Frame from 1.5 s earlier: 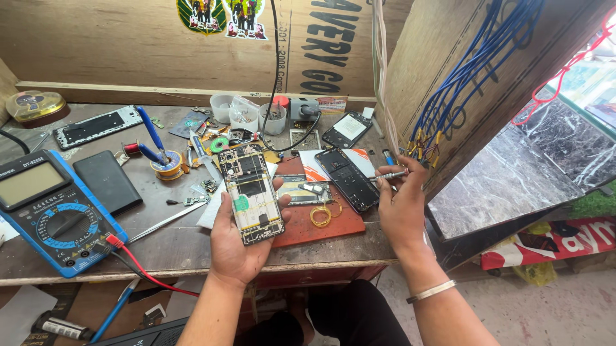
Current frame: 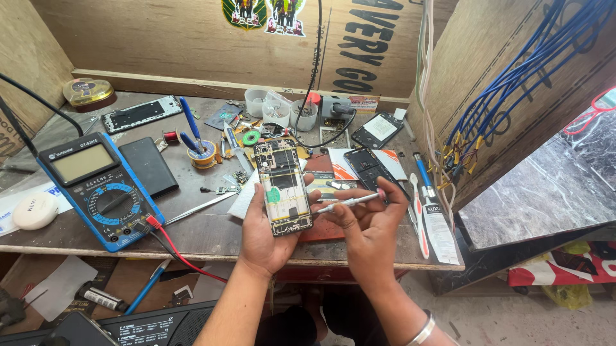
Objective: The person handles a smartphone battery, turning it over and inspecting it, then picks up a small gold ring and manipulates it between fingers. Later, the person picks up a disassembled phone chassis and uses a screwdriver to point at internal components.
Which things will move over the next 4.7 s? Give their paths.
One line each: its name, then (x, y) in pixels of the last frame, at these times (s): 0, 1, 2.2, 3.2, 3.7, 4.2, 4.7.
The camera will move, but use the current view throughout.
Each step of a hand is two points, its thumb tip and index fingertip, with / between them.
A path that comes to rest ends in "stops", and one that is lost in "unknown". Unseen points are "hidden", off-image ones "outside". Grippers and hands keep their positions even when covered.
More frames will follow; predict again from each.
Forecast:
disassembled phone chassis with green sticker: (283, 187) (285, 187) (284, 187) (284, 187) (277, 192) (271, 191) (270, 191)
small silver screwdriver: (350, 202) (344, 210) (343, 216) (339, 220) hidden hidden hidden
left hand: (256, 182)/(293, 168) (258, 183)/(296, 169) (258, 182)/(297, 169) (258, 182)/(297, 169) (253, 190)/(286, 176) (247, 186)/(275, 172) (247, 187)/(274, 172)
right hand: (341, 207)/(375, 180) (333, 219)/(366, 192) (330, 223)/(362, 198) (327, 228)/(356, 205) (307, 231)/(310, 211) (298, 206)/(304, 195) (293, 205)/(303, 193)

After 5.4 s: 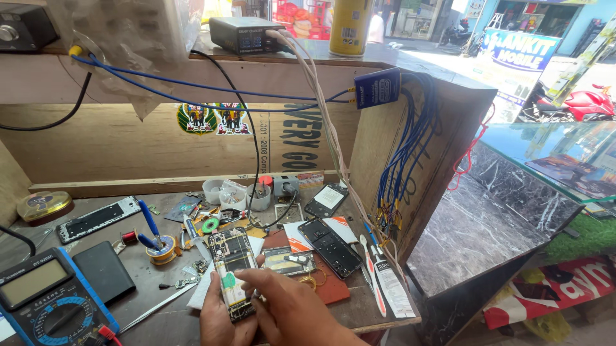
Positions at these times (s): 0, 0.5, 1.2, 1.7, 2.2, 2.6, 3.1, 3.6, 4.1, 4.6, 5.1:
disassembled phone chassis with green sticker: (235, 273) (241, 269) stops
small silver screwdriver: hidden hidden hidden (270, 283) (272, 260) (271, 261) (266, 270) (267, 268) (267, 266) (268, 265) (269, 280)
right hand: (252, 305)/(243, 272) (258, 293)/(259, 257) (265, 288)/(266, 250) (258, 294)/(252, 256) (263, 279)/(264, 234) (259, 280)/(260, 231) (270, 286)/(242, 246) (250, 291)/(244, 245) (252, 293)/(249, 244) (259, 286)/(255, 238) (269, 291)/(255, 246)

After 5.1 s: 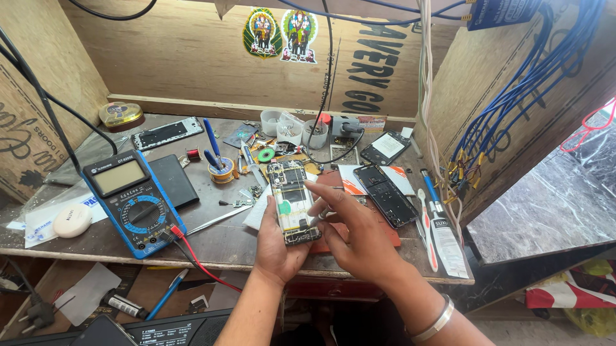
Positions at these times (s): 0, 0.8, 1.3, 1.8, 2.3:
small silver screwdriver: (321, 216) (326, 213) (332, 215) (336, 216) (336, 226)
right hand: (319, 227)/(311, 181) (317, 230)/(320, 182) (324, 229)/(326, 183) (328, 230)/(340, 183) (321, 236)/(328, 188)

